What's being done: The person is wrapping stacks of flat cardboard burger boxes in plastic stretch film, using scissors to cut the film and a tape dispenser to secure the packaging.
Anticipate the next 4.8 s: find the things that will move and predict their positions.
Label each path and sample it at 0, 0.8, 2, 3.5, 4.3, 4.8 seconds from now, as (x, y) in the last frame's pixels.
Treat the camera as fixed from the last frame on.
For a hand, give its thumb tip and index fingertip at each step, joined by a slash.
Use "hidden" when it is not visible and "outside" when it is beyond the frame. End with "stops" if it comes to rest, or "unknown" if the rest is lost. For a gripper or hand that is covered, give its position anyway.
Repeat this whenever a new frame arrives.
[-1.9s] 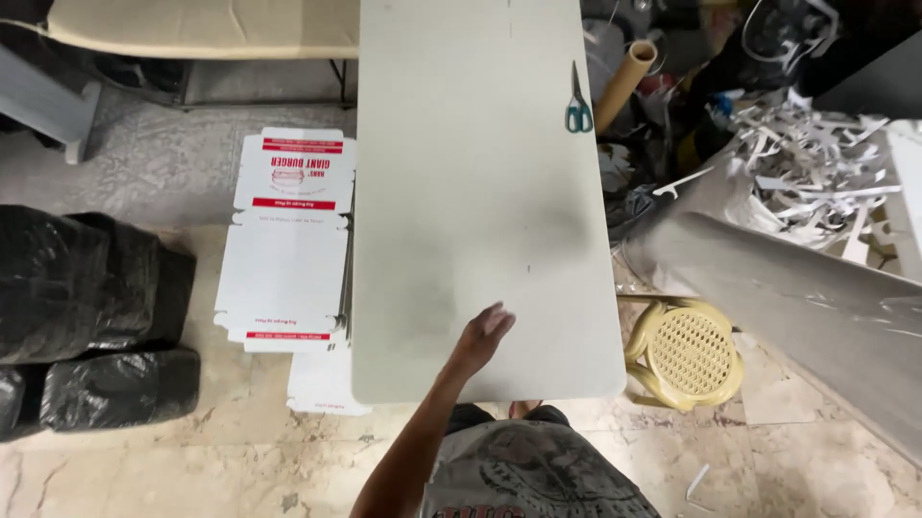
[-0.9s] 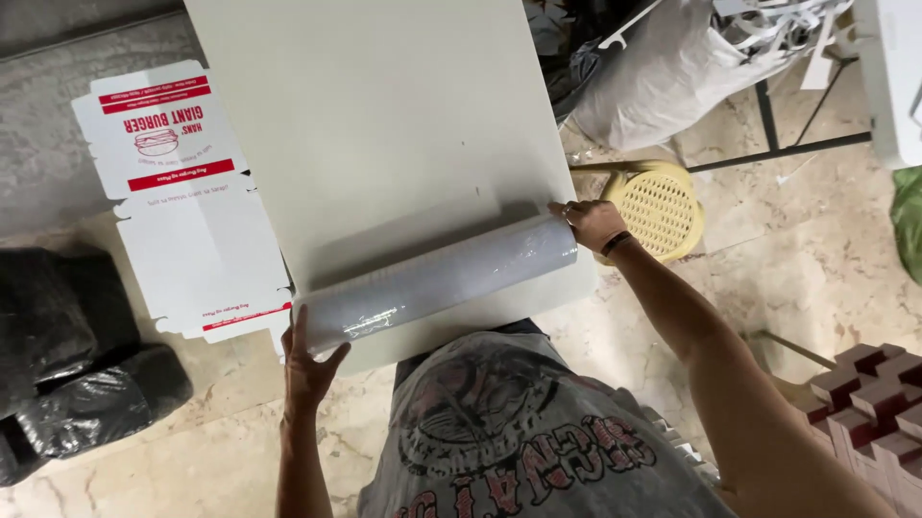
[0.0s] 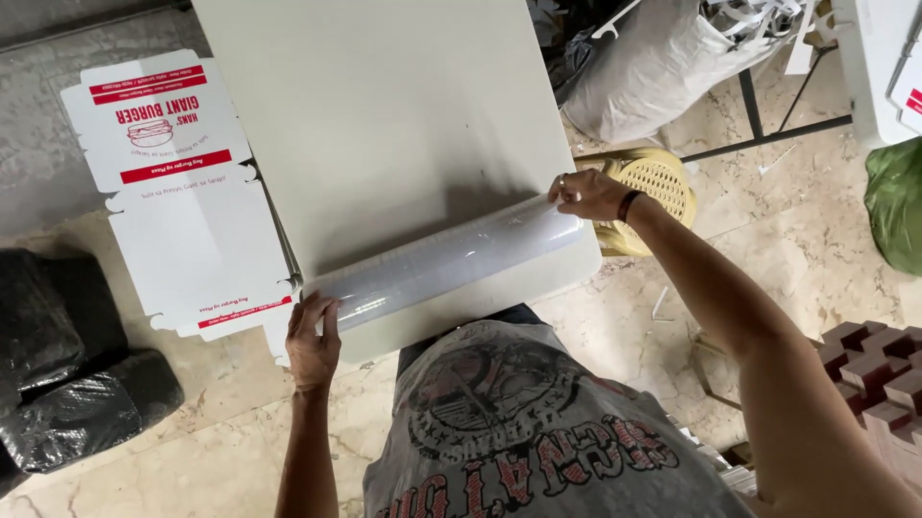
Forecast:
roll of clear stretch film: (444, 259) (434, 190) outside outside outside outside
left hand: (334, 305)/(336, 301) (296, 211)/(299, 206) outside outside outside (203, 7)/(203, 0)
right hand: (558, 217)/(559, 209) (539, 138)/(551, 139) outside outside outside outside

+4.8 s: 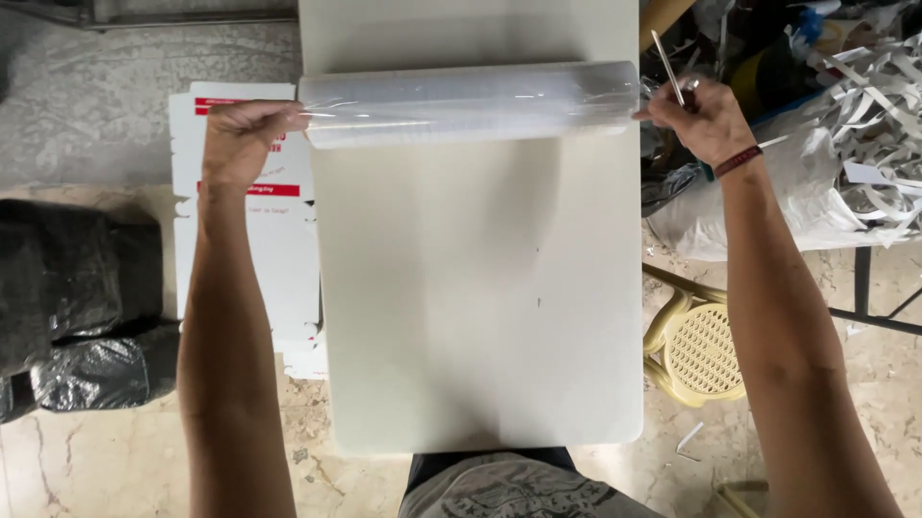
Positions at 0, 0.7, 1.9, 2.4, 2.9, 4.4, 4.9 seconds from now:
roll of clear stretch film: (473, 104) (459, 306) (481, 367) (481, 412) (478, 420) (482, 365) (482, 311)
teal-handled scissors: (678, 95) (729, 333) outside (661, 459) (641, 435) (657, 371) (658, 307)
left hand: (298, 115)/(301, 108) (269, 366)/(273, 362) (380, 515)/(382, 511) (372, 438)/(332, 401) (374, 432)/(335, 390) (343, 329)/(336, 324) (334, 277)/(326, 275)
right hand: (651, 105)/(655, 107) (694, 318)/(699, 328) (594, 511)/(600, 507) (644, 454)/(642, 442) (621, 410)/(632, 397) (625, 332)/(637, 354) (627, 278)/(643, 311)

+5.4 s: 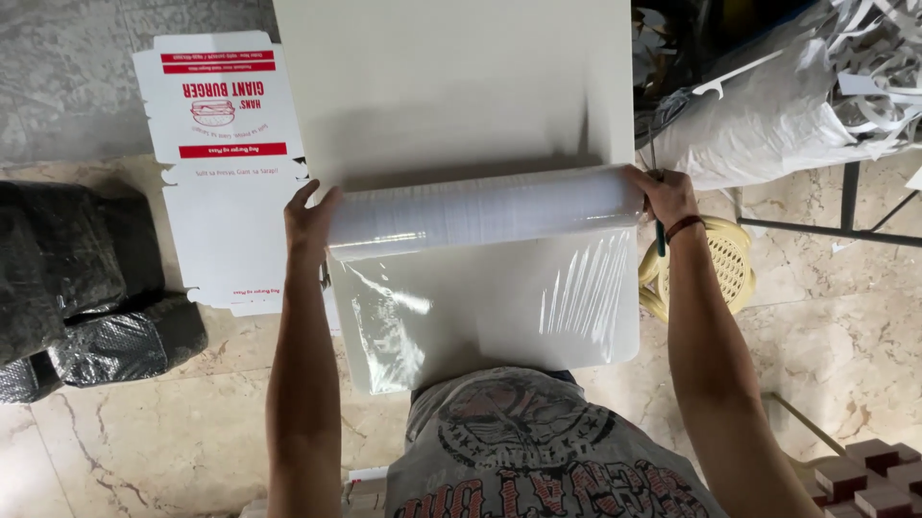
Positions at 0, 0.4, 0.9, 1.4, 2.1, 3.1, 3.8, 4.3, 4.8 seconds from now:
roll of clear stretch film: (484, 210) (478, 191) (474, 148) (466, 83) outside outside outside outside outside
teal-handled scissors: (657, 199) (655, 173) (662, 123) (662, 77) (662, 25) hidden outside outside outside
left hand: (329, 190)/(311, 182) (324, 169)/(307, 166) (319, 138)/(288, 124) (308, 82)/(269, 57) outside outside outside outside outside
right hand: (629, 173)/(638, 204) (625, 147)/(637, 177) (631, 105)/(641, 136) (631, 50)/(642, 85) outside outside outside (562, 9)/outside (566, 4)/outside

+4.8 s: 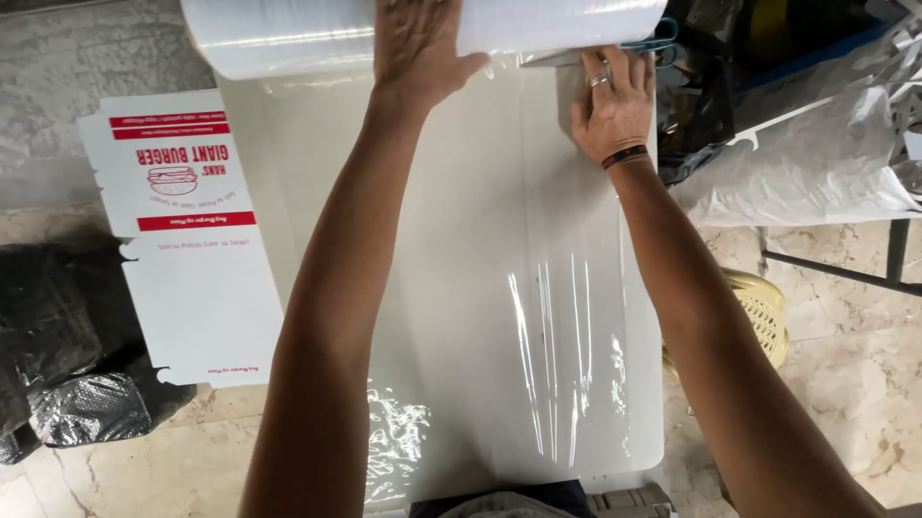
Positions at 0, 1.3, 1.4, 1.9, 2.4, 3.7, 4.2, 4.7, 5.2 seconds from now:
stack of flat burger boxes: (194, 242) (194, 242) (194, 242) (194, 242) (194, 242) (194, 242) (194, 242) (223, 237) (207, 240)
left hand: (488, 80)/outside outside/(352, 517) outside outside outside outside (24, 279)/(37, 254) (156, 118)/(146, 82) (147, 114)/(146, 82)
right hand: (582, 95)/(584, 51) (581, 510)/(582, 486) outside/(603, 506) outside outside (221, 486)/(234, 477) (173, 425)/(201, 424) (241, 356)/(253, 367) (249, 358)/(236, 366)

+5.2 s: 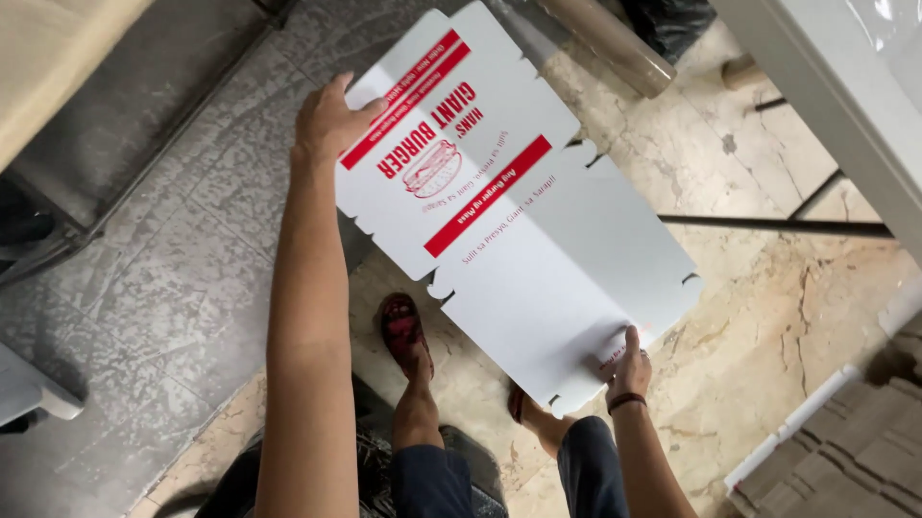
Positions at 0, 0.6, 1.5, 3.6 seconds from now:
stack of flat burger boxes: (511, 216) (513, 224) (539, 282) (587, 362)
left hand: (376, 101)/(341, 79) (394, 104)/(350, 97) (378, 286)/(341, 280) (296, 302)/(317, 271)
right hand: (631, 327)/(619, 350) (640, 326)/(638, 356) (709, 297)/(694, 308) (878, 409)/(883, 344)

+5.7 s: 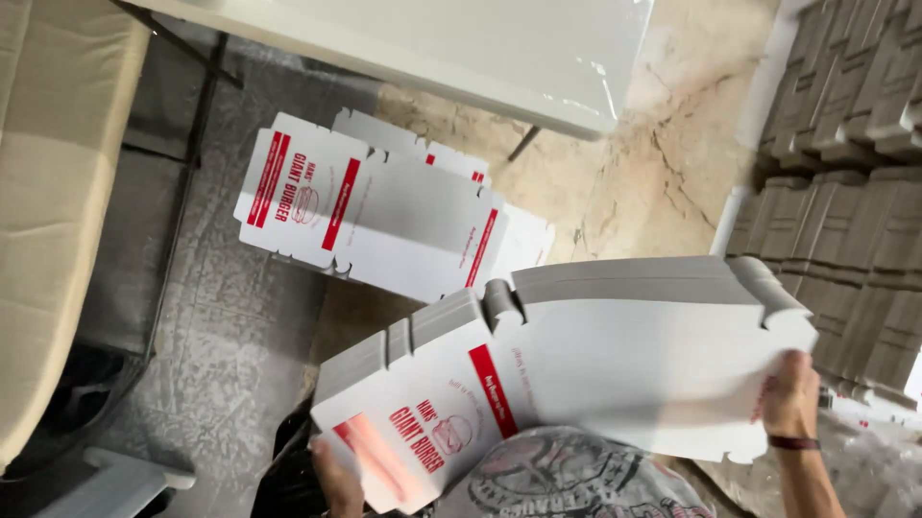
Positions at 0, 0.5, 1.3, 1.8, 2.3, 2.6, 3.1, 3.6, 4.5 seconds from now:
stack of flat burger boxes: (555, 374) (688, 282) outside outside outside outside outside outside outside
left hand: (310, 446)/(318, 435) (428, 300)/(444, 311) outside outside outside outside outside outside outside
right hand: (779, 371)/(772, 367) outside/(907, 309) (913, 8)/(876, 59) outside outside outside/(675, 17) outside/(669, 10) outside/(683, 19) outside/(664, 21)

